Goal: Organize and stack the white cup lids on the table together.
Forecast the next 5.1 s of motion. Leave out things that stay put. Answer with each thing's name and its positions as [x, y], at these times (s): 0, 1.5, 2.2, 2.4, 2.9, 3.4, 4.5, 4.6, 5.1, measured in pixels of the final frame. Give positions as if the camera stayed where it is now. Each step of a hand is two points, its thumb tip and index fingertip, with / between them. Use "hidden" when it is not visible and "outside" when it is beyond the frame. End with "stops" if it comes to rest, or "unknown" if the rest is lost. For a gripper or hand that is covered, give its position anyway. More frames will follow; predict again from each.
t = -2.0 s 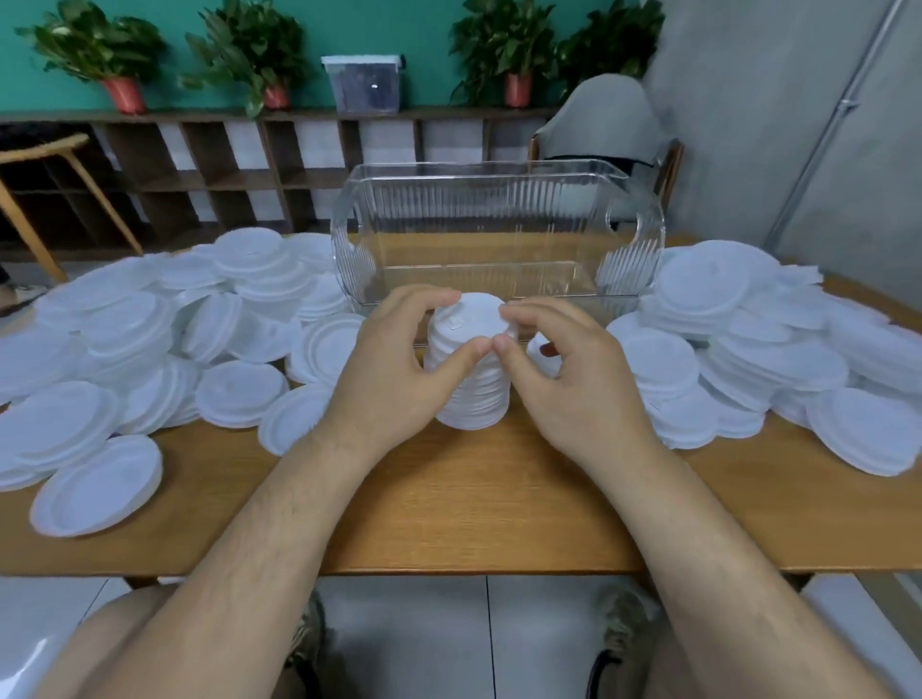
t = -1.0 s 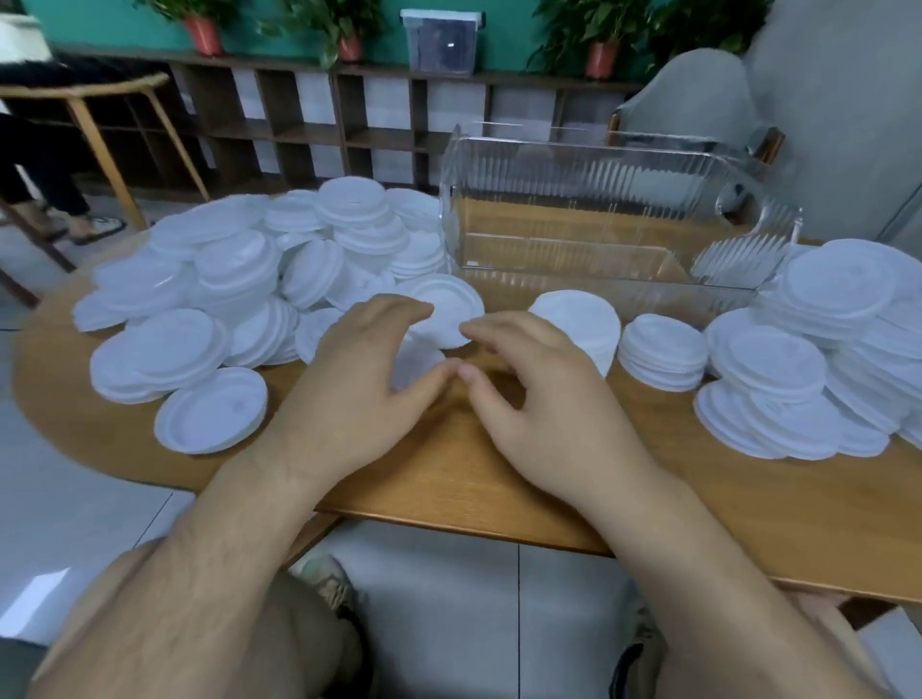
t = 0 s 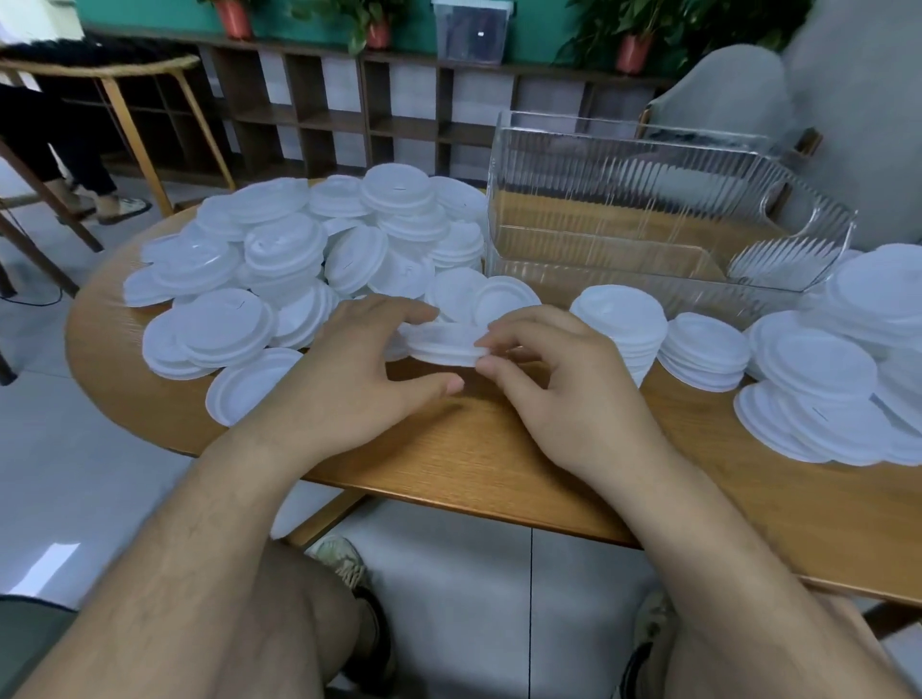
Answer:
small bunch of white cup lids: [444, 342] [636, 307] hidden hidden hidden hidden hidden hidden hidden
small bunch of white cup lids: [504, 301] [504, 301] [504, 301] [504, 301] [501, 314] [587, 260] [638, 302] [637, 303] hidden
left hand: [462, 379]/[444, 311] [614, 332]/[603, 282] [504, 351]/[489, 273] [493, 348]/[485, 277] [474, 327]/[478, 328] [545, 260]/[543, 213] [621, 328]/[601, 272] [622, 328]/[602, 272] [501, 295]/[476, 248]
right hand: [484, 359]/[478, 351] [645, 331]/[648, 294] [505, 356]/[514, 309] [496, 365]/[509, 323] [517, 361]/[505, 338] [618, 280]/[621, 238] [653, 315]/[651, 290] [653, 317]/[651, 292] [555, 311]/[551, 269]

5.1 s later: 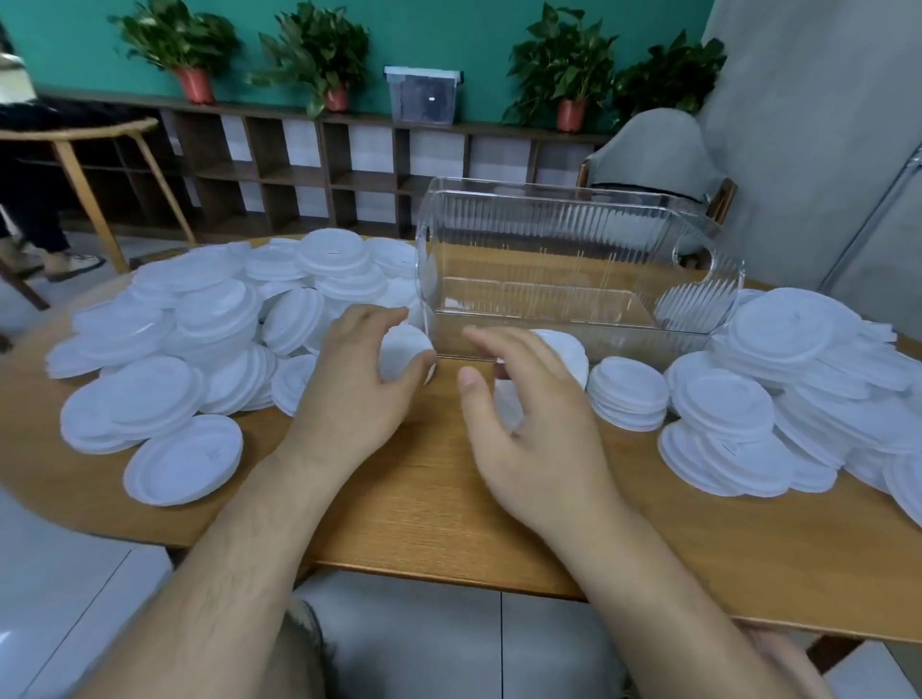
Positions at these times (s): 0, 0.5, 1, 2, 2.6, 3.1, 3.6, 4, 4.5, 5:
small bunch of white cup lids: [405, 350] [400, 354] [391, 352] [551, 331] [547, 345] hidden hidden hidden hidden hidden
small bunch of white cup lids: [294, 383] [294, 383] [294, 383] [294, 383] [294, 383] [294, 383] [321, 385] [324, 387] [401, 354] [545, 316]
left hand: [431, 351]/[407, 306] [394, 370]/[376, 321] [397, 379]/[372, 320] [529, 353]/[527, 311] [520, 360]/[516, 325] [379, 356]/[372, 325] [321, 389]/[301, 350] [330, 398]/[310, 367] [402, 372]/[382, 323] [539, 340]/[516, 291]
right hand: [471, 369]/[468, 329] [400, 398]/[407, 348] [419, 380]/[419, 339] [575, 348]/[579, 324] [563, 362]/[572, 325] [402, 377]/[408, 342] [332, 402]/[346, 364] [338, 402]/[348, 368] [421, 374]/[435, 331] [566, 337]/[580, 305]

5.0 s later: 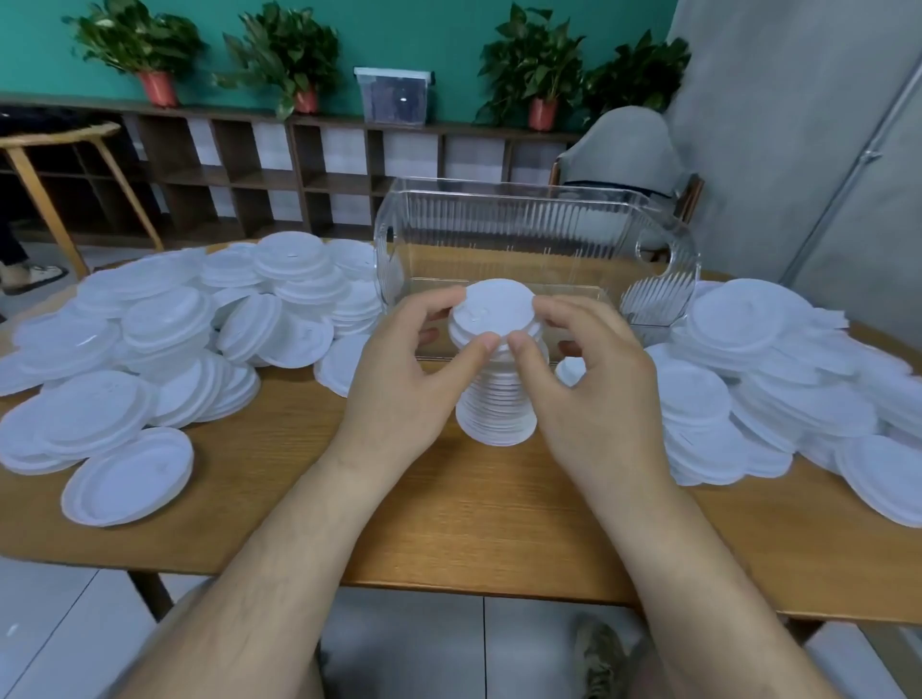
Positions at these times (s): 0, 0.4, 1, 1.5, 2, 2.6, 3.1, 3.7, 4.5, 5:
small bunch of white cup lids: [496, 313] [514, 332] hidden hidden hidden hidden hidden hidden hidden hidden
small bunch of white cup lids: [343, 365] [343, 365] [343, 365] [343, 365] [355, 367] [362, 319] [496, 305] [511, 332] hidden hidden
small bunch of white cup lids: [127, 476] [127, 476] [127, 476] [127, 476] [127, 476] [127, 476] [127, 476] [127, 476] [127, 476] [153, 472]
left hand: [491, 338]/[467, 289] [505, 351]/[484, 308] [467, 346]/[454, 311] [344, 372]/[323, 343] [354, 382]/[331, 348] [355, 345]/[337, 305] [483, 323]/[466, 287] [502, 345]/[487, 310] [317, 400]/[314, 364] [131, 504]/[120, 466]
right hand: [518, 334]/[531, 301] [531, 349]/[542, 323] [508, 347]/[507, 315] [383, 396]/[382, 380] [373, 406]/[384, 362] [396, 360]/[399, 317] [533, 346]/[532, 312] [548, 356]/[541, 328] [338, 391]/[329, 352] [168, 499]/[170, 442]

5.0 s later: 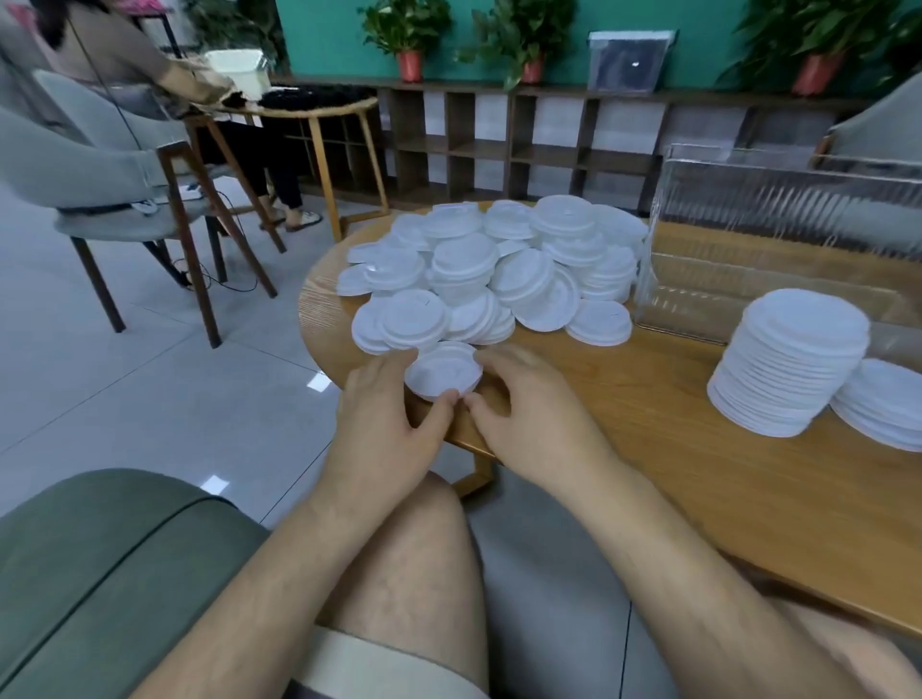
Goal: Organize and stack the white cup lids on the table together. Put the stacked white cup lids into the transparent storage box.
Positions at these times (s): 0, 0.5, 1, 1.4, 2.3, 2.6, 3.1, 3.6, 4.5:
tall stack of white cup lids: [788, 362] [788, 362] [788, 362] [788, 362] [788, 362] [808, 350] [812, 343] [808, 174] [697, 228]
small bunch of white cup lids: [442, 373] [534, 357] [743, 320] [853, 296] [810, 312] hidden hidden hidden hidden
left hand: [454, 389]/[436, 361] [539, 384]/[519, 338] [739, 375]/[715, 293] [866, 355]/[835, 255] [820, 337]/[783, 289] [832, 384]/[745, 288] [804, 425]/[767, 322] [792, 242]/[791, 185] [692, 286]/[677, 256]
right hand: [469, 394]/[469, 352] [561, 375]/[562, 350] [815, 322]/[807, 288] outside [860, 327]/[833, 303] [810, 347]/[821, 308] [828, 329]/[838, 287] [814, 167]/[831, 131] [706, 243]/[712, 196]

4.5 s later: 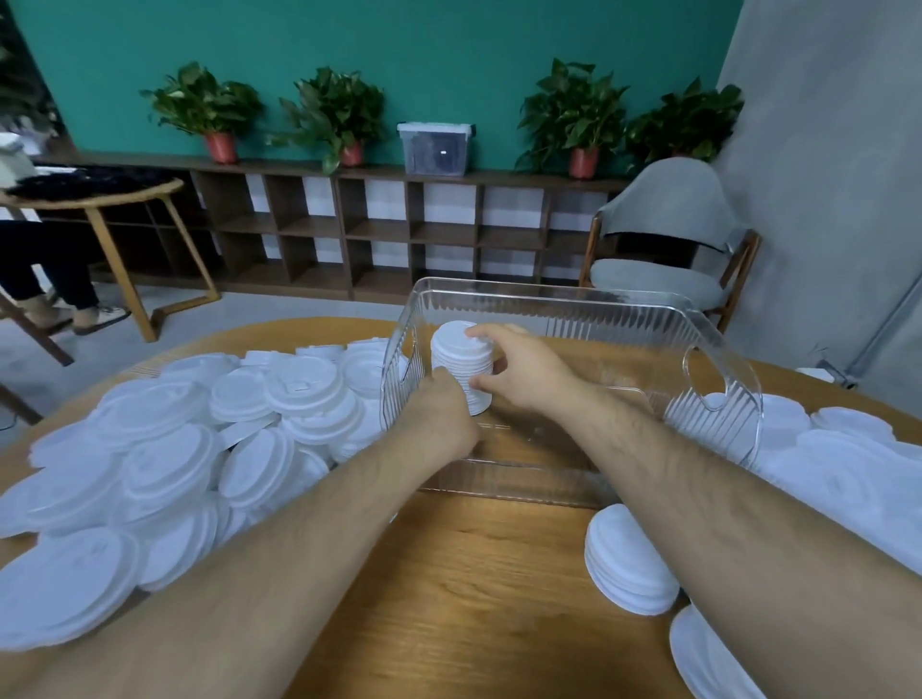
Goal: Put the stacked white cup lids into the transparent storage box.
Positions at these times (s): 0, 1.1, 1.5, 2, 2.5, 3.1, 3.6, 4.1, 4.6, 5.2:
short stack of white cup lids: [363, 510] [363, 510] [362, 499] [395, 541] [412, 558] [419, 569] stops
small bunch of white cup lids: [303, 383] [303, 383] [303, 383] [303, 383] [303, 383] [293, 380] [311, 393] [405, 518] [406, 549] [401, 554]
left hand: [466, 426]/[451, 392] [370, 579]/[375, 525] [347, 570]/[353, 530] [373, 584]/[368, 531] [318, 503]/[318, 471] [267, 397]/[257, 367] [283, 426]/[271, 382] [378, 550]/[382, 486] [389, 581]/[399, 525] [378, 563]/[387, 514]
right hand: [472, 381]/[470, 330] [392, 573]/[375, 526] [375, 541]/[368, 497] [391, 591]/[403, 553] [394, 572]/[399, 514] [298, 403]/[324, 358] [308, 428]/[334, 383] [404, 564]/[425, 508] [407, 591]/[420, 537] [405, 578]/[416, 521]

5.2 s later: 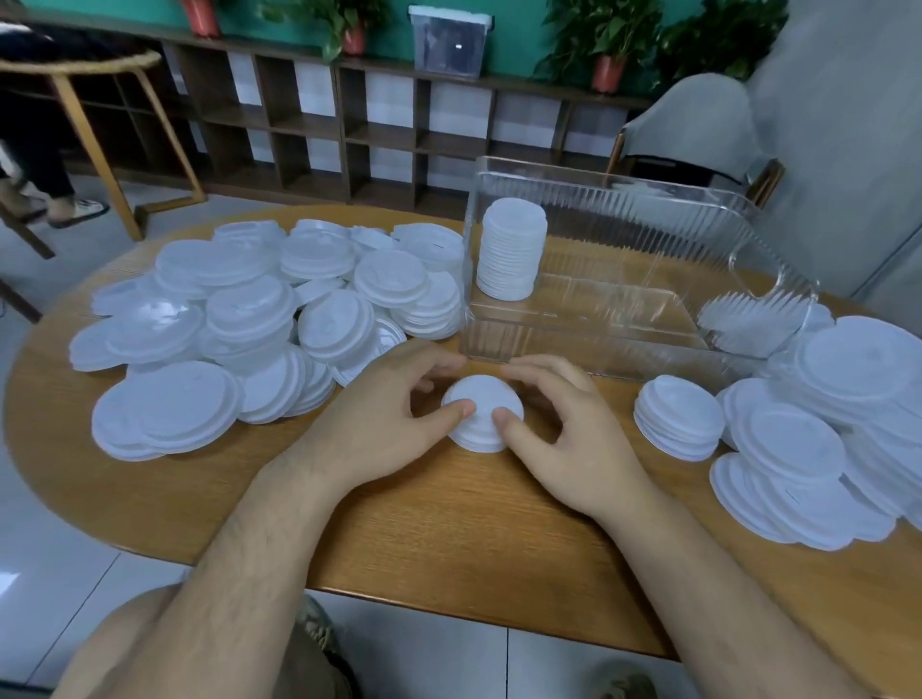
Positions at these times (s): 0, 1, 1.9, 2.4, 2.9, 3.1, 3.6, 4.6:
small bunch of white cup lids: [233, 262] [230, 255] [480, 351] [492, 395] [484, 404] [483, 400] hidden hidden
small bunch of white cup lids: [390, 277] [390, 277] [390, 277] [390, 277] [390, 277] [390, 277] [390, 277] [410, 294]
left hand: [469, 402]/[473, 363] [192, 257]/[176, 234] [474, 372]/[472, 319] [483, 415]/[485, 372] [476, 423]/[478, 383] [472, 408]/[475, 369] [361, 284]/[346, 254] [380, 294]/[381, 265]
right hand: [496, 412]/[497, 373] [223, 264]/[246, 233] [485, 378]/[503, 335] [500, 426]/[512, 380] [495, 434]/[503, 386] [500, 411]/[505, 370] [381, 295]/[388, 252] [392, 314]/[422, 279]

